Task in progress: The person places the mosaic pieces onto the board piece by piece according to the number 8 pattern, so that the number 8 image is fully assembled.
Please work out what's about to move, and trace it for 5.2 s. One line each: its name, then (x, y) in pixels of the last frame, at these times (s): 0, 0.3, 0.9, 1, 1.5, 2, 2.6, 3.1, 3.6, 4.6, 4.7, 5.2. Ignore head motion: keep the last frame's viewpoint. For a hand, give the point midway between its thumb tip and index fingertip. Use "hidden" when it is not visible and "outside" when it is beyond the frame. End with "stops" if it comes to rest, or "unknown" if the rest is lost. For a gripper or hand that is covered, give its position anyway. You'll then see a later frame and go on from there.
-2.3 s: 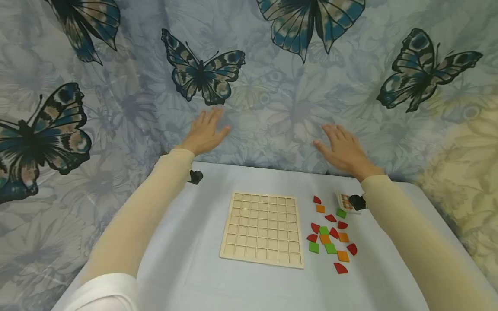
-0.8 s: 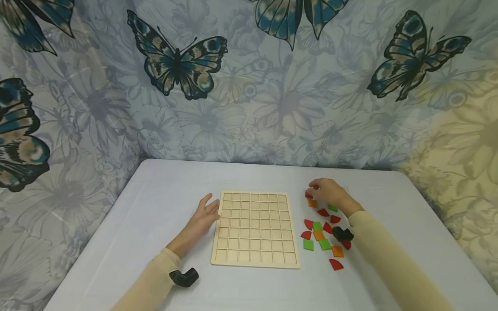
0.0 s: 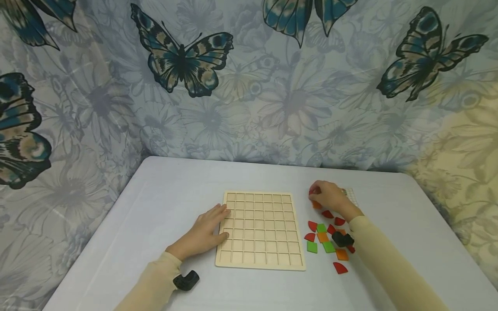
red quarter-circle tile: (313, 194) (303, 191) (277, 184) (273, 185) (270, 187) (270, 191) (268, 196) stops
right hand: (317, 196) (309, 189) (282, 183) (279, 183) (276, 185) (276, 188) (273, 192) (272, 194) (272, 195) (290, 184) (294, 184) (313, 185)

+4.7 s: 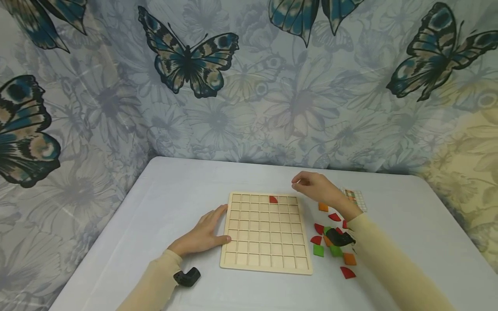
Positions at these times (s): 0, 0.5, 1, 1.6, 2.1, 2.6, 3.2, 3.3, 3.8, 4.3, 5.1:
orange square tile: (323, 206) (323, 206) (323, 206) (323, 206) (323, 206) (323, 207) (319, 202) (316, 200) (302, 190) (288, 183) (274, 179)
right hand: (300, 185) (319, 187) (326, 193) (330, 203) (329, 208) (331, 210) (328, 202) (326, 199) (312, 188) (298, 182) (283, 177)

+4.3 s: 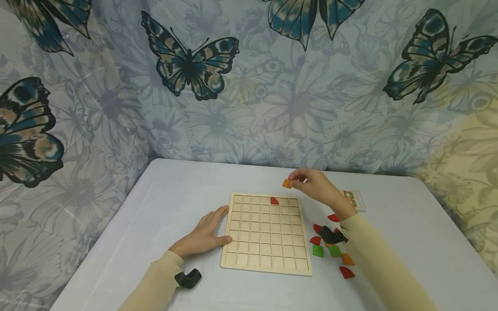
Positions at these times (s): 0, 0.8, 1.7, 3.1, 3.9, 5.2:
orange square tile: (287, 183) (274, 179) (265, 189) (265, 200) stops
right hand: (297, 182) (283, 178) (274, 186) (271, 197) (271, 198) (292, 189)

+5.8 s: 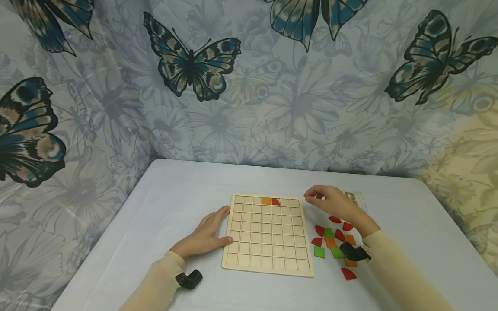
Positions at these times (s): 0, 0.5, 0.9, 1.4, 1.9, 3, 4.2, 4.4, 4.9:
red quarter-circle tile: (335, 219) (335, 219) (335, 219) (334, 218) (335, 218) (303, 184) (273, 177) (269, 178) (264, 179)
right hand: (313, 199) (331, 210) (340, 217) (342, 220) (342, 222) (311, 183) (282, 180) (279, 180) (274, 179)

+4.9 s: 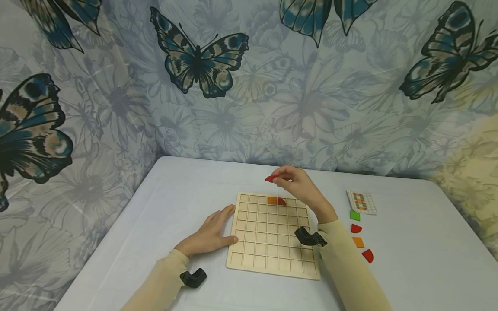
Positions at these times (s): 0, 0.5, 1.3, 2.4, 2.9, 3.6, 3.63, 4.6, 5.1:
red quarter-circle tile: (271, 179) (271, 181) (263, 194) (264, 200) stops
right hand: (280, 179) (280, 180) (273, 192) (272, 198) (272, 198) (274, 188) (275, 187) (341, 202) (361, 214)

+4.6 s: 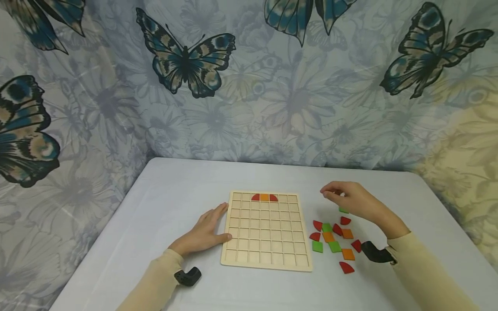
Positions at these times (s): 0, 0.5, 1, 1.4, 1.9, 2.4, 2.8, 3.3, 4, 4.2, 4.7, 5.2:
green square tile: (343, 210) (343, 210) (343, 208) (343, 207) (344, 207) (329, 193) (308, 184) (286, 183) (274, 197) (274, 202) stops
right hand: (329, 196) (348, 206) (351, 209) (351, 209) (351, 209) (337, 193) (317, 183) (296, 182) (283, 195) (282, 198) (281, 202) (281, 203)

